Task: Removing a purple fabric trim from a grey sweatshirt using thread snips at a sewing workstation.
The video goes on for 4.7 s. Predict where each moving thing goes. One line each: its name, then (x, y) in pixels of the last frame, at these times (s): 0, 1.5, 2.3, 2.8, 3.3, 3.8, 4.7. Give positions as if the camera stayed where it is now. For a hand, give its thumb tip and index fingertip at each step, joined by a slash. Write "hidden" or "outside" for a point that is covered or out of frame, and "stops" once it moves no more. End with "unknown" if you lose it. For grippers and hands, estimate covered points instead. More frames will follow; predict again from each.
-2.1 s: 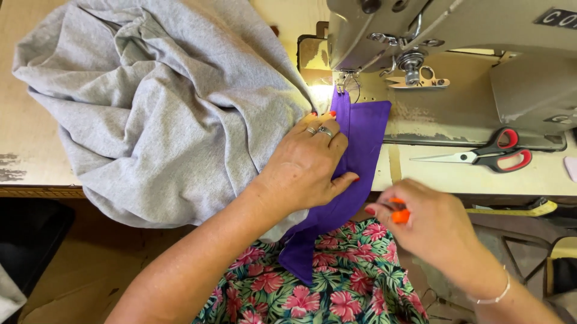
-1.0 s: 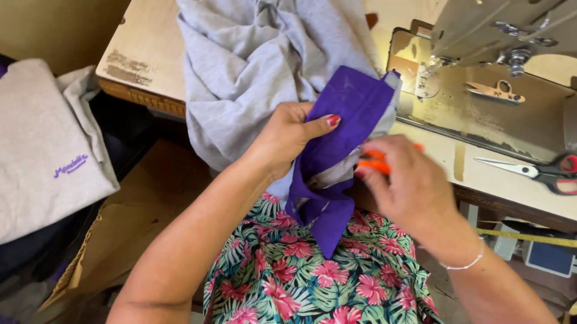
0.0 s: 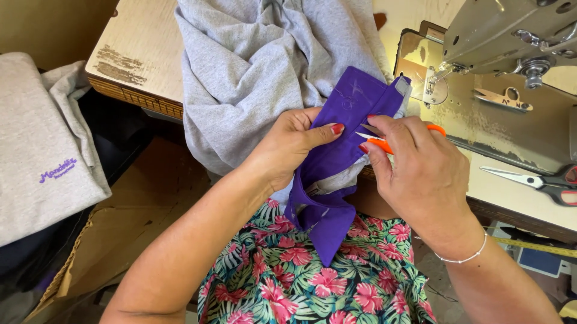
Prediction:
grey sweatshirt with purple trim: (279, 81) (279, 81) (278, 83) (284, 80) (282, 81) (279, 80) (302, 74)
orange thread snips: (392, 143) (392, 146) (474, 165) (418, 150) (450, 136) (541, 169) (449, 158)
left hand: (344, 130)/(352, 123) (345, 133)/(352, 131) (345, 128)/(349, 130) (347, 143)/(352, 146) (333, 155)/(330, 163) (328, 148)/(322, 160) (386, 134)/(372, 163)
right hand: (370, 142)/(375, 122) (371, 143)/(375, 128) (415, 176)/(438, 150) (375, 128)/(391, 138) (448, 119)/(432, 119) (519, 140)/(528, 148) (424, 163)/(443, 145)

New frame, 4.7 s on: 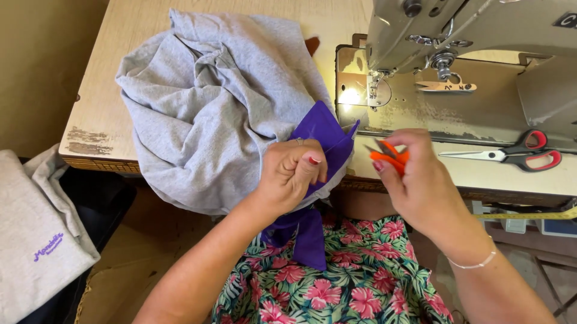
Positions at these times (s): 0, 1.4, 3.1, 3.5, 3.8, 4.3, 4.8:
grey sweatshirt with purple trim: (230, 117) (236, 146) (220, 115) (218, 118) (219, 118) (221, 112) (227, 112)
orange thread snips: (390, 157) (441, 116) stops
left hand: (315, 154)/(319, 178) (329, 211)/(353, 199) (265, 147)/(261, 133) (263, 148)/(259, 134) (272, 148)/(266, 138) (313, 160)/(293, 122) (292, 147)/(289, 151)
right hand: (378, 165)/(393, 143) (327, 236)/(321, 208) (365, 223)/(368, 216) (462, 214)/(467, 210) (485, 235)/(482, 240) (393, 197)/(403, 203) (368, 229)/(370, 223)

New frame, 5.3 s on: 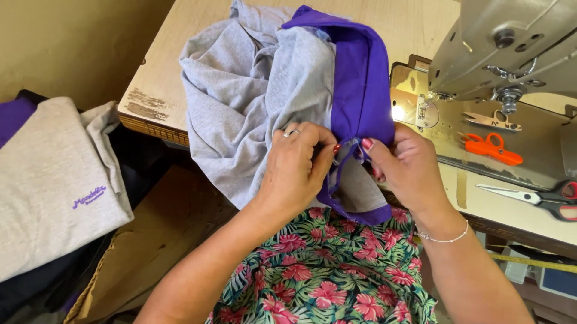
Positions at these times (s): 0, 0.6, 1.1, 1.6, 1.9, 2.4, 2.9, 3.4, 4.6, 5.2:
grey sweatshirt with purple trim: (284, 103) (285, 109) (284, 109) (285, 112) (285, 115) (282, 110) (282, 114) (286, 106) (280, 113) (292, 122)
left hand: (332, 147)/(331, 147) (352, 154)/(331, 159) (338, 149)/(322, 167) (351, 167)/(337, 169) (356, 167)/(344, 171) (357, 159)/(353, 183) (357, 158)/(354, 184) (359, 136)/(356, 131) (410, 187)/(406, 126) (405, 208)/(421, 155)
right hand: (365, 142)/(372, 153) (354, 153)/(357, 161) (357, 148)/(352, 150) (376, 156)/(385, 162) (383, 155)/(371, 142) (377, 150)/(373, 135) (364, 67)/(359, 64) (418, 107)/(404, 90) (432, 154)/(423, 135) (458, 173)/(460, 148)

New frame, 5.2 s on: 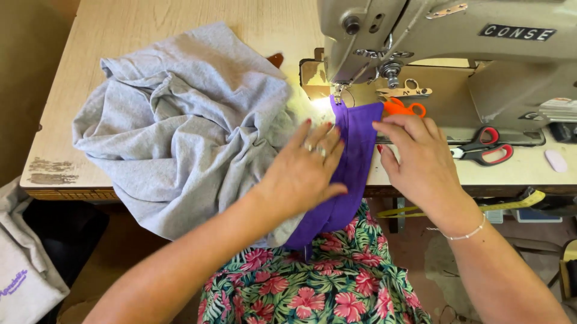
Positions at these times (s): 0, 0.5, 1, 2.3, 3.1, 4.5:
grey sweatshirt with purple trim: (221, 140) (222, 146) (220, 155) (222, 161) (223, 166) (225, 161)
orange thread snips: (402, 111) (399, 106) (435, 189) (372, 217) (365, 234) (364, 231)
left hand: (344, 193)/(342, 141) (328, 224)/(329, 207) (334, 277)/(330, 252) (331, 216)/(303, 208) (345, 229)/(336, 214) (344, 231)/(336, 221)
right hand: (384, 147)/(377, 123) (414, 120)/(412, 99) (421, 187)/(421, 187) (365, 222)/(362, 198) (360, 238)/(360, 213) (356, 232)/(355, 209)

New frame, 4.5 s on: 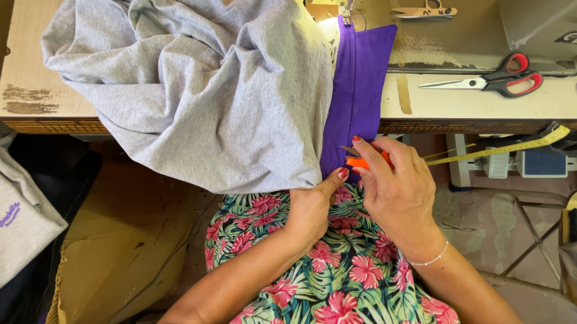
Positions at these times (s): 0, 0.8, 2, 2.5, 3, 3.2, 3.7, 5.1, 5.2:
orange thread snips: (366, 160) (366, 159) (394, 155) (406, 152) (412, 150) (419, 146) (427, 143) (396, 195) (453, 124)
left hand: (345, 165)/(337, 157) (343, 163)/(322, 141) (331, 156)/(338, 151) (336, 150)/(339, 155) (335, 147)/(326, 155) (334, 145)/(330, 153) (324, 153)/(350, 155) (344, 155)/(349, 153) (344, 153)/(348, 154)
right hand: (358, 164)/(358, 139) (358, 164)/(356, 138) (362, 157)/(372, 159) (379, 157)/(380, 148) (383, 151)/(377, 139) (389, 148)/(388, 142) (398, 147)/(389, 132) (382, 177)/(362, 160) (405, 120)/(405, 116)

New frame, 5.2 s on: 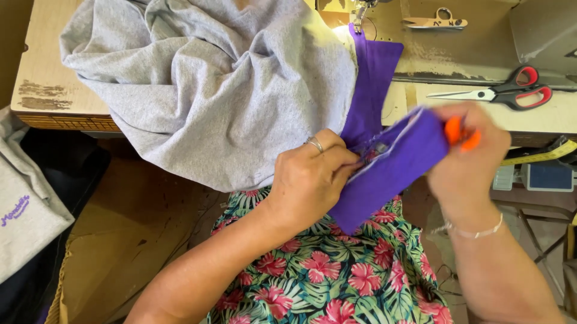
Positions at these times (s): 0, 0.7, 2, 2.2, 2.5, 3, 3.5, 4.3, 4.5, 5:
grey sweatshirt with purple trim: (234, 90) (235, 87) (234, 87) (231, 80) (232, 82) (231, 70) (238, 80) (237, 87) stops
orange thread snips: (462, 133) (439, 166) (394, 173) (387, 173) (384, 171) (388, 166) (423, 185) (369, 201) stops
left hand: (352, 158)/(357, 159) (351, 168)/(353, 157) (351, 152)/(349, 154) (344, 150)/(343, 154) (353, 157)/(340, 158) (354, 154)/(335, 156) (362, 148)/(357, 152) (352, 151)/(355, 159) stops
right hand: (413, 128)/(414, 124) (410, 166)/(399, 154) (364, 172)/(369, 162) (360, 174)/(363, 164) (359, 170)/(359, 166) (364, 167)/(365, 163) (433, 188)/(406, 162) (383, 177)/(350, 188) stops

